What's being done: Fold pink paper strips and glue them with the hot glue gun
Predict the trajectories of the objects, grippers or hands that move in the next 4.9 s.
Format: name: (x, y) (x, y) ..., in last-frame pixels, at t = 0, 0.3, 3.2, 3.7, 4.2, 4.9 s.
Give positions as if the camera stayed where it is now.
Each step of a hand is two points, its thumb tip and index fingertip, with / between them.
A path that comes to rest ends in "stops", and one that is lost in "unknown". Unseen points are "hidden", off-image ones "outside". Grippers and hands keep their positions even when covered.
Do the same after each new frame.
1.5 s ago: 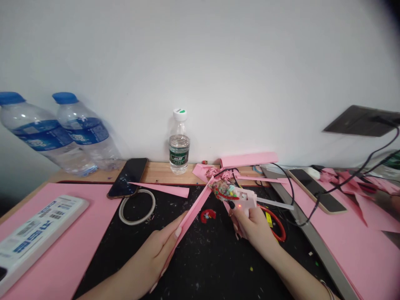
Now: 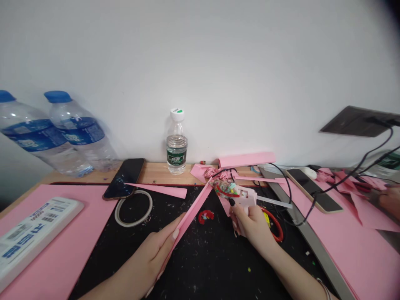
pink hot glue gun: (238, 195) (238, 195) (236, 197) (234, 198) (232, 200) (229, 204)
right hand: (230, 202)/(233, 224) (230, 202)/(233, 224) (228, 205)/(231, 224) (227, 206)/(230, 225) (224, 208)/(230, 231) (220, 214)/(229, 235)

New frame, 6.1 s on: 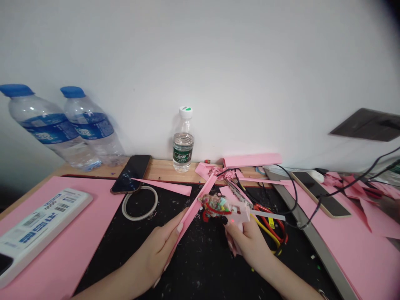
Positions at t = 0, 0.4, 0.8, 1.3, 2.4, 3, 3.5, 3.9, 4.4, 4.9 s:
folded pink paper strip: (192, 212) (192, 213) (191, 212) (191, 211) (195, 206) stops
pink hot glue gun: (229, 209) (227, 211) (225, 214) (222, 217) (225, 211) (225, 210) (223, 213) stops
left hand: (186, 225)/(191, 209) (186, 224)/(190, 208) (184, 225)/(188, 208) (184, 223)/(191, 209) (184, 228)/(194, 222) (184, 227)/(191, 210) stops
right hand: (223, 218)/(230, 239) (221, 220)/(225, 234) (217, 224)/(225, 242) (216, 228)/(220, 237) (219, 221)/(226, 238) (219, 219)/(223, 249) (218, 223)/(224, 252) (215, 225)/(224, 255) (217, 222)/(223, 243) unknown

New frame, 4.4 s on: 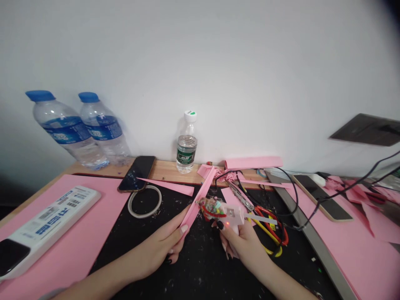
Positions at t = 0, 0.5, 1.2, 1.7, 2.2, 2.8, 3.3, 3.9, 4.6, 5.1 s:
pink hot glue gun: (224, 212) (223, 213) (222, 215) (221, 217) (220, 218) (219, 220) (220, 222) (219, 226) (218, 231) (219, 231)
left hand: (186, 224)/(191, 208) (187, 226)/(191, 208) (186, 224)/(191, 208) (189, 230)/(194, 209) (191, 232)/(198, 209) (194, 236)/(197, 205) (194, 239)/(197, 207) (193, 239)/(194, 201) (192, 241)/(192, 199) (191, 241)/(191, 197)

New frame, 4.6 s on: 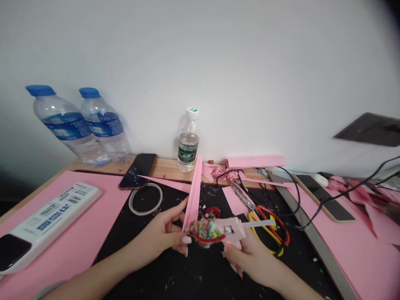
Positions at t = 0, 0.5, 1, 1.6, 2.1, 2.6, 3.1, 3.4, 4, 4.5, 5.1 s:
folded pink paper strip: (194, 196) (194, 195) (196, 197) (198, 199) (199, 202) (200, 205) (201, 206) (202, 207) (201, 206) (196, 203) (198, 235)
pink hot glue gun: (219, 230) (220, 230) (223, 224) (227, 218) (230, 214) (231, 211) (235, 208) (237, 207) (249, 194) (251, 187) (251, 187)
left hand: (193, 239)/(193, 197) (193, 239)/(192, 196) (193, 240)/(194, 198) (194, 245)/(196, 201) (194, 250)/(197, 203) (193, 252)/(198, 204) (194, 256)/(199, 206) (193, 257)/(200, 207) (194, 251)/(200, 206) (182, 240)/(196, 203) (150, 268)/(190, 244)
right hand: (218, 244)/(212, 229) (218, 244)/(214, 233) (219, 238)/(219, 234) (222, 229)/(228, 241) (223, 225)/(228, 234) (226, 221)/(232, 238) (228, 218)/(236, 240) (229, 216)/(235, 238) (242, 205)/(239, 210) (256, 198)/(260, 186) (241, 208)/(235, 200)

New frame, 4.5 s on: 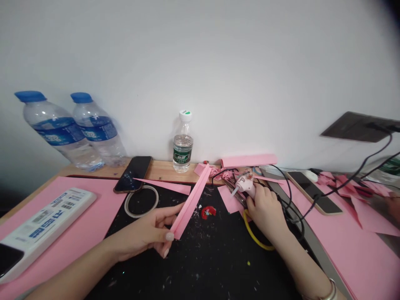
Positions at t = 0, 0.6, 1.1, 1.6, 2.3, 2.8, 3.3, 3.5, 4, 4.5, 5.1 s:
folded pink paper strip: (191, 203) (192, 233) (197, 212) (199, 203) (196, 203) (195, 206) (195, 219) (196, 223) (196, 230) (196, 251) (189, 291)
left hand: (178, 239)/(191, 203) (144, 266)/(185, 243) (155, 212)/(177, 215) (168, 206)/(168, 206) (160, 204)/(159, 200) (154, 209)/(156, 200) (165, 215)/(159, 221) (166, 222)/(163, 221) (166, 227)/(167, 231) (163, 246)/(165, 249) outside
right hand: (250, 195)/(253, 184) (234, 205)/(229, 198) (236, 202)/(240, 206) (237, 200)/(242, 203) (236, 204)/(231, 197) (240, 208)/(233, 199) (233, 209)/(236, 212) (231, 215)/(228, 212) (229, 224)/(229, 230) (225, 250)/(234, 264) (223, 273)/(233, 280)

